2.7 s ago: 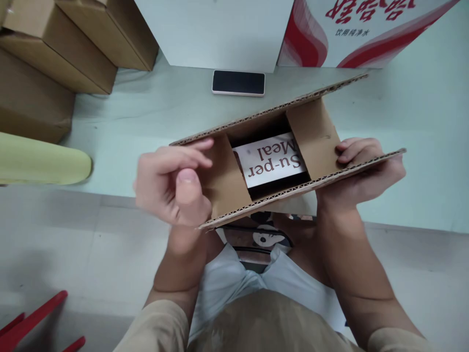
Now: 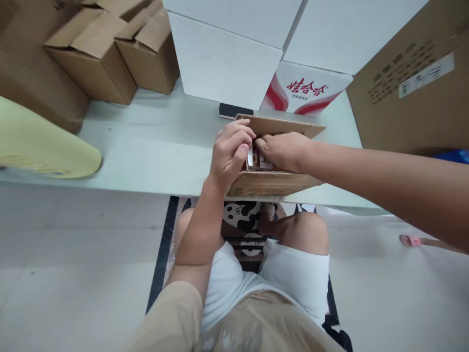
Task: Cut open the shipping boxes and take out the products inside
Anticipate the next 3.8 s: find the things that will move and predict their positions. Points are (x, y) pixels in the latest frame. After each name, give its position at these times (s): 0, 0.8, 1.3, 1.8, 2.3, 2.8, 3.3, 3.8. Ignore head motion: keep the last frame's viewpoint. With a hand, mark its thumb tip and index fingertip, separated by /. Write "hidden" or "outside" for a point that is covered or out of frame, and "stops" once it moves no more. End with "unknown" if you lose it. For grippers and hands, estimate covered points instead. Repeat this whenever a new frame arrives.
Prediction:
brown shipping box with green print: (275, 166) (291, 153) (284, 151) (265, 118) (280, 139) stops
white Su-per Meal product box: (261, 158) (295, 121) (307, 99) (393, 107) (341, 145) outside (313, 60) (350, 29)
left hand: (249, 147)/(249, 154) (275, 167)/(268, 151) (270, 151)/(262, 142) (269, 151)/(270, 125) (294, 178)/(291, 128) (369, 74)/outside (303, 32)/(294, 57) (333, 25)/(319, 16)
right hand: (265, 159)/(260, 153) (302, 141)/(306, 109) (318, 116)/(323, 74) (442, 128)/(344, 132) (334, 188)/(327, 155) (442, 89)/(441, 36) (339, 48)/(327, 61) (379, 47)/(350, 53)

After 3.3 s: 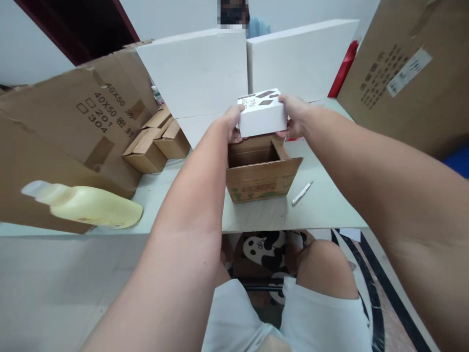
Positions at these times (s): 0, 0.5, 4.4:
white Su-per Meal product box: (262, 112) (278, 88) hidden
left hand: (246, 102)/(248, 115) (263, 92)/(253, 90) (235, 167)/(242, 173)
right hand: (275, 100)/(272, 109) (304, 90)/(288, 98) unknown

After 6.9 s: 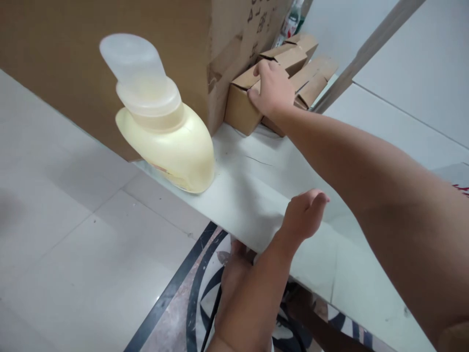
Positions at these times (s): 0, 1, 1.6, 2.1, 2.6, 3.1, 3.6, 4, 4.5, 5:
narrow plain brown shipping box: (251, 98) hidden (437, 254) (417, 244) (467, 273) outside outside outside outside outside
white utility knife: (417, 296) (417, 296) (417, 296) (418, 294) (418, 294) outside outside outside outside outside
left hand: (323, 194)/(327, 207) (274, 188)/(268, 184) (360, 206)/(348, 192) (381, 205)/(360, 179) (424, 241)/(389, 207) (435, 269)/(395, 234) (451, 283)/(410, 246) (434, 276)/(411, 245) (427, 273)/(412, 247) (430, 276)/(405, 244)

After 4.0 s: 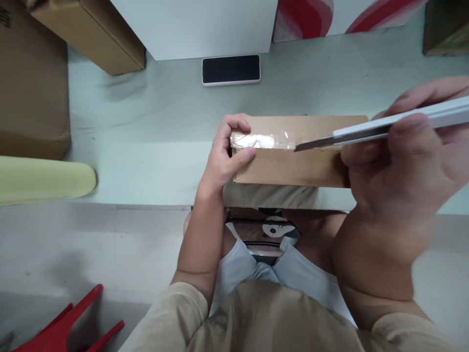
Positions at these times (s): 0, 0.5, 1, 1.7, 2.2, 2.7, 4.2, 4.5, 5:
white utility knife: (392, 125) (392, 126) (366, 126) (364, 129) (367, 122) (369, 121) (426, 129) (449, 135) outside
left hand: (254, 157)/(247, 131) (253, 156)/(246, 133) (254, 158)/(246, 133) (253, 158)/(245, 132) (254, 161)/(247, 132) (256, 162)/(248, 134) (255, 156)/(247, 132) (254, 156)/(246, 131) (250, 155)/(237, 114)
right hand: (405, 117)/(379, 116) (350, 130)/(343, 137) (339, 127)/(331, 134) (319, 137)/(327, 128) (332, 125)/(335, 130) (339, 127)/(341, 129) (385, 132)/(390, 133) (407, 135)/(411, 142) outside

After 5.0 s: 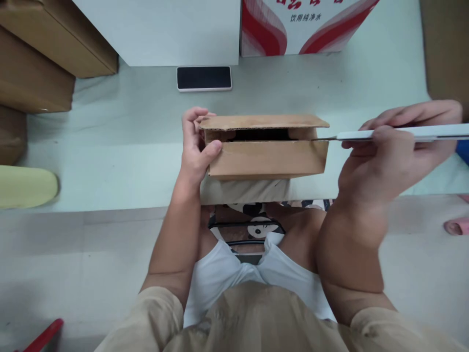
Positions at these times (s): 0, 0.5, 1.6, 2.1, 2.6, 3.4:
narrow plain brown shipping box: (264, 147) (263, 148) (262, 164) (259, 164) stops
white utility knife: (396, 134) (336, 141) (314, 140) stops
yellow snack box: hidden (275, 178) (275, 178) (275, 178) (274, 186) (280, 142)
left hand: (216, 150)/(205, 114) (209, 134)/(202, 141) (180, 153)/(202, 154) (177, 163)/(191, 153) (269, 191)/(272, 169) (261, 156)/(261, 134)
right hand: (382, 131)/(396, 135) (327, 136)/(326, 132) (346, 179)/(304, 174) unknown

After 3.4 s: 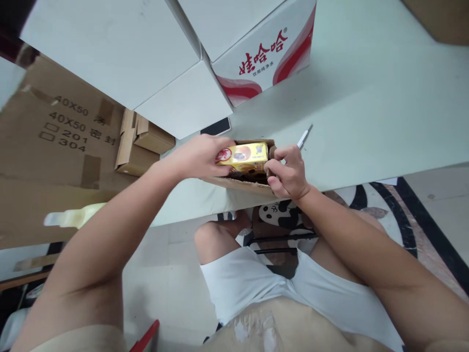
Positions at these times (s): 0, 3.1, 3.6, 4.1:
narrow plain brown shipping box: (245, 174) (241, 152) (243, 159) (245, 150)
yellow snack box: (243, 155) (265, 128) (279, 70) (254, 66)
left hand: (227, 168)/(232, 154) (189, 161)/(200, 157) (201, 147)/(208, 150) (202, 151)/(210, 156)
right hand: (266, 180)/(264, 175) (370, 80)/(372, 91) (356, 57)/(371, 46) unknown

